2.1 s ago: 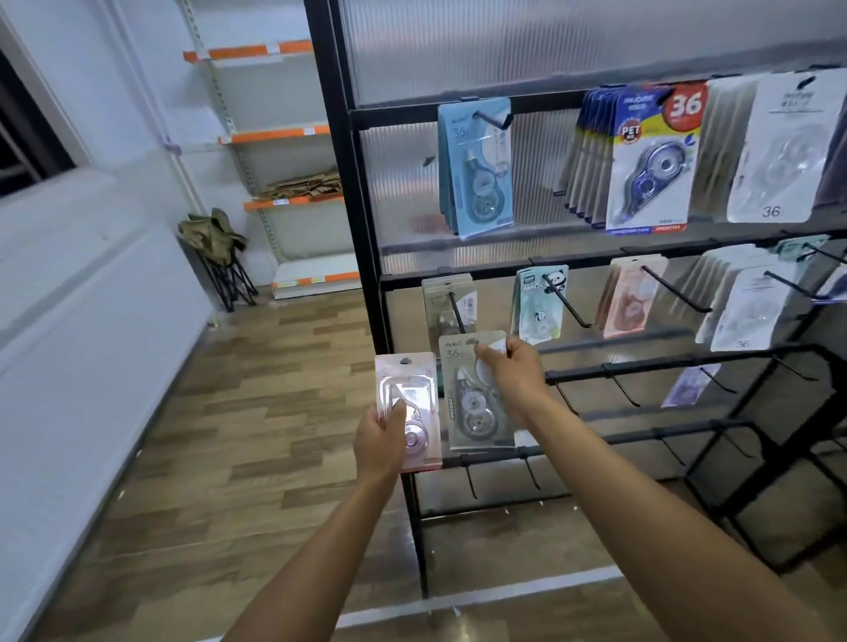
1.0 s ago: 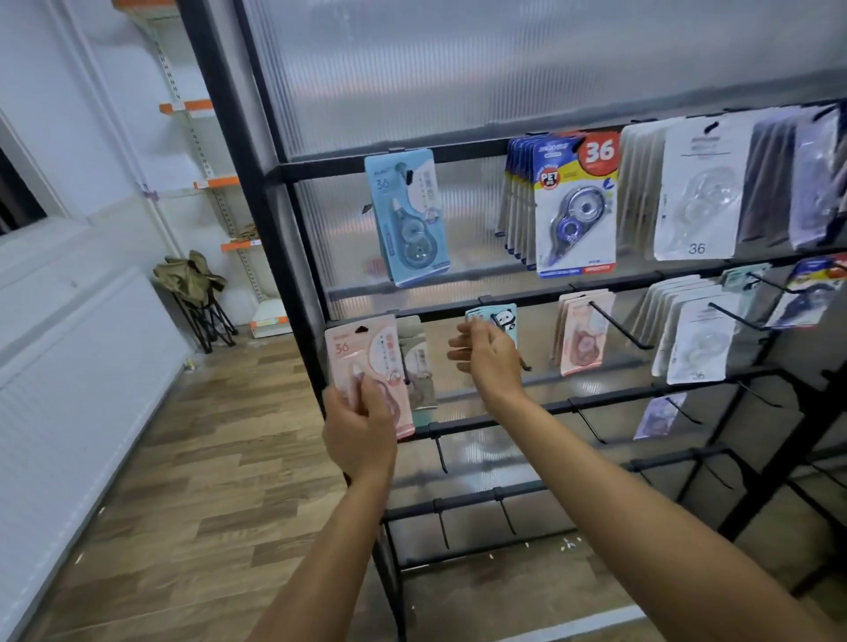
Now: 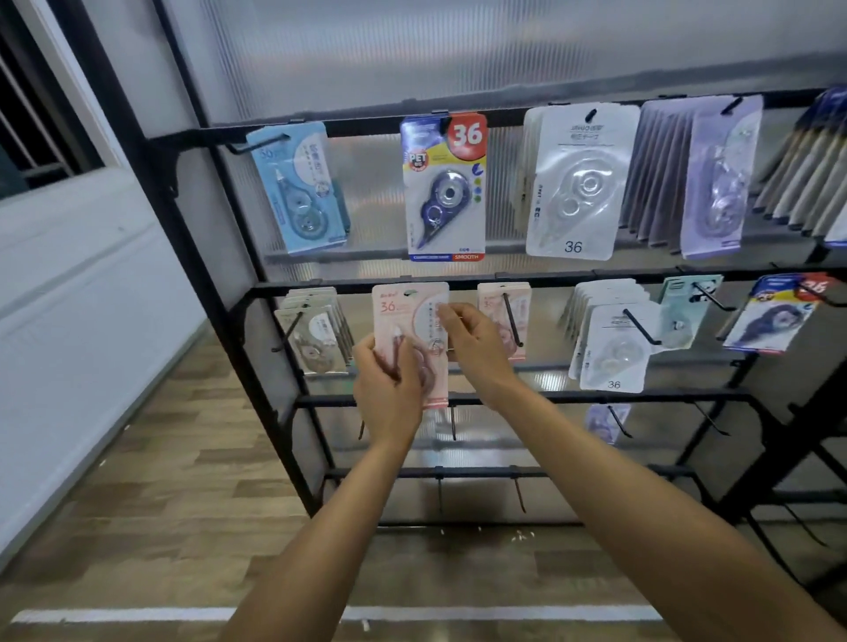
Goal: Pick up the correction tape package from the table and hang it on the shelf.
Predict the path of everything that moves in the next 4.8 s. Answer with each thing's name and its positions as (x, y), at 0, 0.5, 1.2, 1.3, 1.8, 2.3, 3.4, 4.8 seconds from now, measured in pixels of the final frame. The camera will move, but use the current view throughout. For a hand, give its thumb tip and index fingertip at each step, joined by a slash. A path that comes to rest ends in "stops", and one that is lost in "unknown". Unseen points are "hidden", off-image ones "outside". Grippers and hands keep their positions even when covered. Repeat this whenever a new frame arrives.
pink correction tape package: (412, 344) (509, 366) (528, 394) (527, 392) (511, 333) (504, 327) hidden hidden
left hand: (408, 338)/(391, 343) (502, 353)/(485, 356) (495, 361)/(501, 380) (495, 360)/(499, 382) (482, 344)/(469, 331) (447, 376)/(440, 365) outside unknown
right hand: (441, 305)/(431, 314) (514, 319)/(511, 315) (530, 354)/(529, 348) (529, 354)/(528, 349) (520, 299)/(520, 316) (469, 363)/(470, 378) outside outside

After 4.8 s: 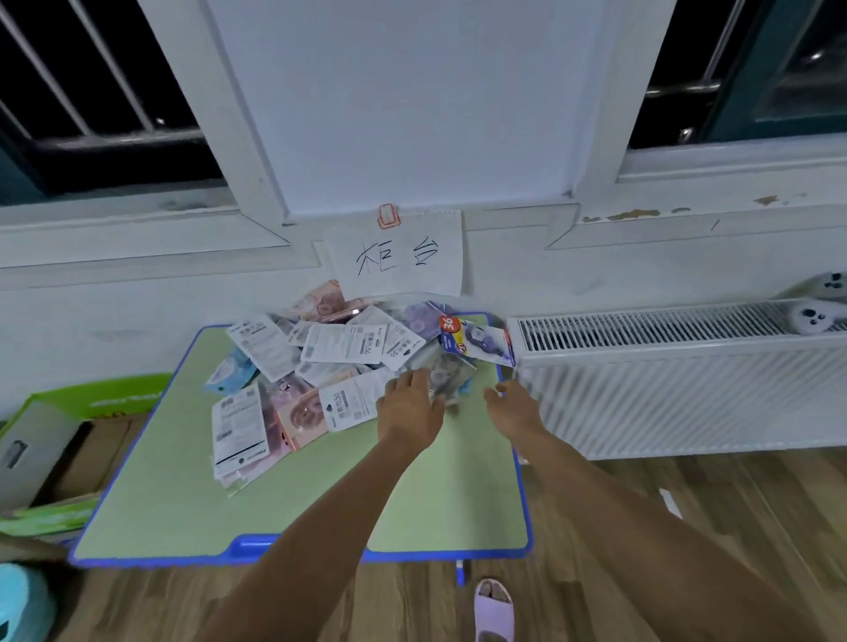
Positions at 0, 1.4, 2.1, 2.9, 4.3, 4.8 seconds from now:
gray correction tape package: hidden (413, 385) (422, 397) (695, 619) hidden hidden
blue and red 36 correction tape package: (476, 340) (442, 348) (471, 365) outside hidden hidden
left hand: (438, 394)/(423, 369) (365, 342)/(376, 318) (394, 353)/(390, 368) (771, 632)/outside unknown
right hand: (486, 388)/(497, 386) (467, 357)/(464, 335) (466, 387)/(484, 408) outside unknown

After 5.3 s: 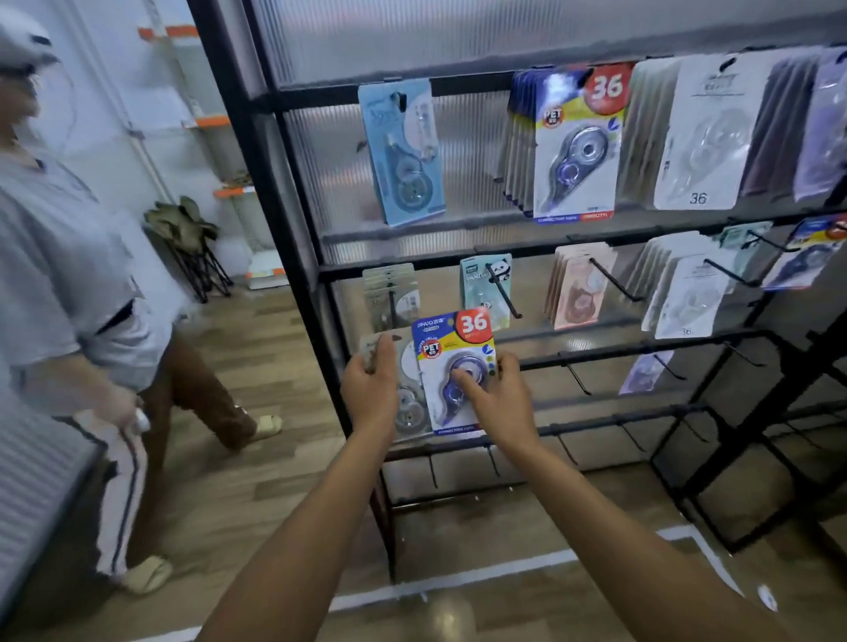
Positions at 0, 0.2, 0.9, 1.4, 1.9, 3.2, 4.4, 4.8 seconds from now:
gray correction tape package: (404, 387) (400, 380) (400, 329) (405, 323) stops
blue and red 36 correction tape package: (458, 371) (452, 363) (457, 342) (518, 308) (640, 343) (828, 313) outside outside
left hand: (384, 337)/(385, 370) (386, 328)/(388, 355) (385, 295)/(373, 317) (389, 284)/(395, 279) (551, 302)/(559, 293) (759, 297)/(759, 297) outside outside
right hand: (455, 373)/(477, 361) (451, 364)/(473, 352) (465, 346)/(481, 339) (519, 308)/(536, 300) (630, 340)/(647, 329) (820, 312)/(830, 310) outside outside

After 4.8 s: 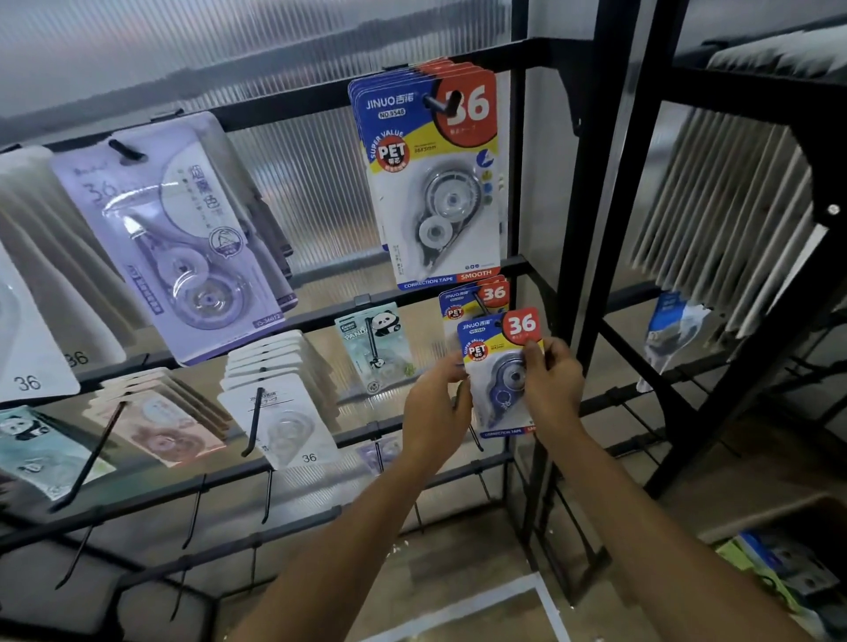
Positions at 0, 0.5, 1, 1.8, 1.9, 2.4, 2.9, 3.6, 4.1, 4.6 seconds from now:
blue and red 36 correction tape package: (504, 372) (481, 327) stops
left hand: (468, 378)/(467, 353) (441, 376)/(436, 344) (374, 453)/(375, 428) outside outside unknown
right hand: (526, 339)/(526, 351) (495, 307)/(508, 313) (406, 426)/(405, 425) outside outside unknown

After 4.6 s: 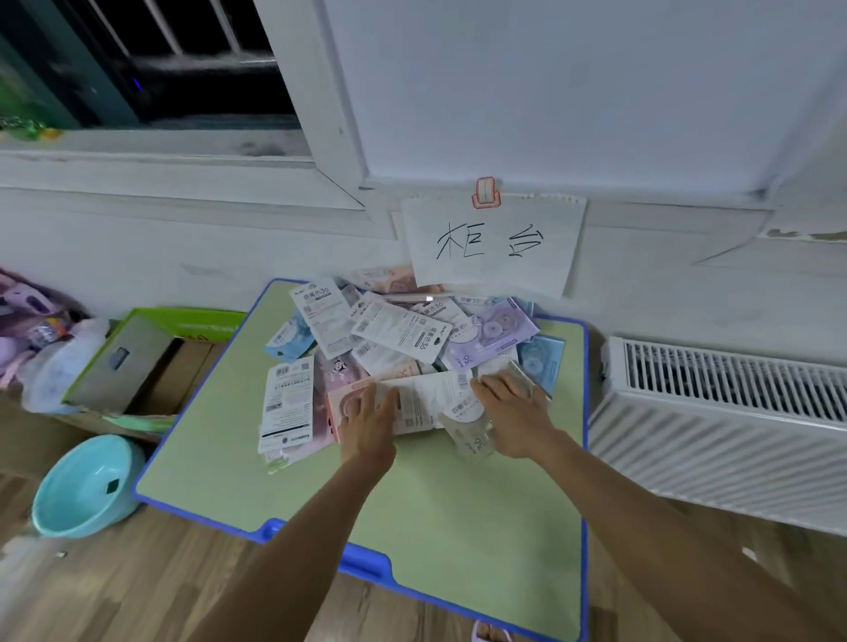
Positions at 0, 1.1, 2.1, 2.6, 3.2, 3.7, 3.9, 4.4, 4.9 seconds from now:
purple correction tape package: (421, 401) (436, 521) hidden hidden hidden hidden hidden hidden hidden
gray correction tape package: (479, 413) (490, 554) hidden hidden hidden hidden hidden hidden hidden
left hand: (376, 434)/(390, 389) (466, 469)/(442, 483) unknown
right hand: (484, 428)/(473, 375) (453, 560)/(517, 511) unknown

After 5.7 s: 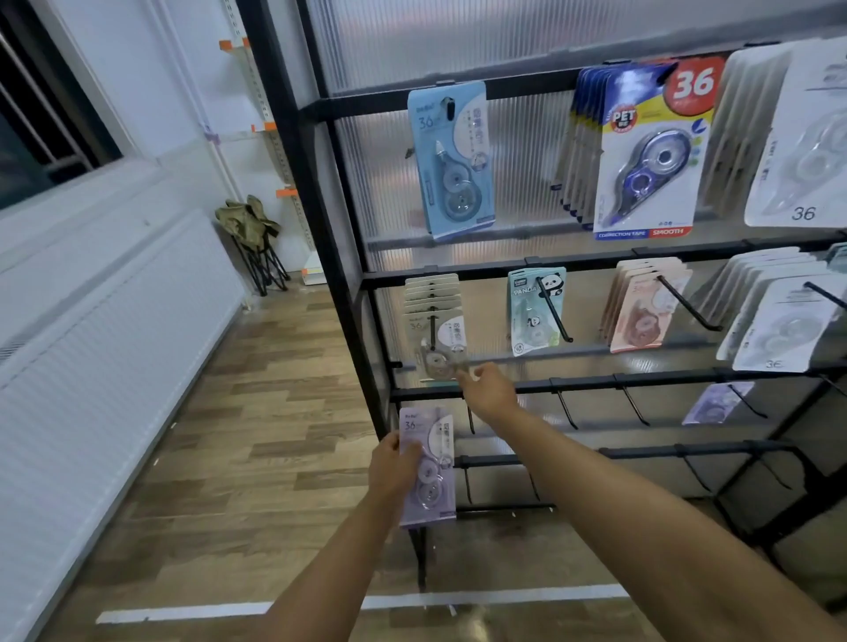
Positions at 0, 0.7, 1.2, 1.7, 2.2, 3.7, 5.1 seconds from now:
purple correction tape package: (427, 465) (657, 442) (785, 454) (768, 450) (735, 419) hidden hidden
left hand: (420, 444)/(422, 445) (649, 422)/(646, 423) (766, 432)/(753, 430) (773, 454)/(739, 419) (752, 446)/(723, 408) outside unknown
right hand: (457, 369)/(472, 377) (681, 421)/(677, 427) (799, 432)/(810, 451) (779, 424)/(775, 439) (755, 404)/(750, 416) outside unknown

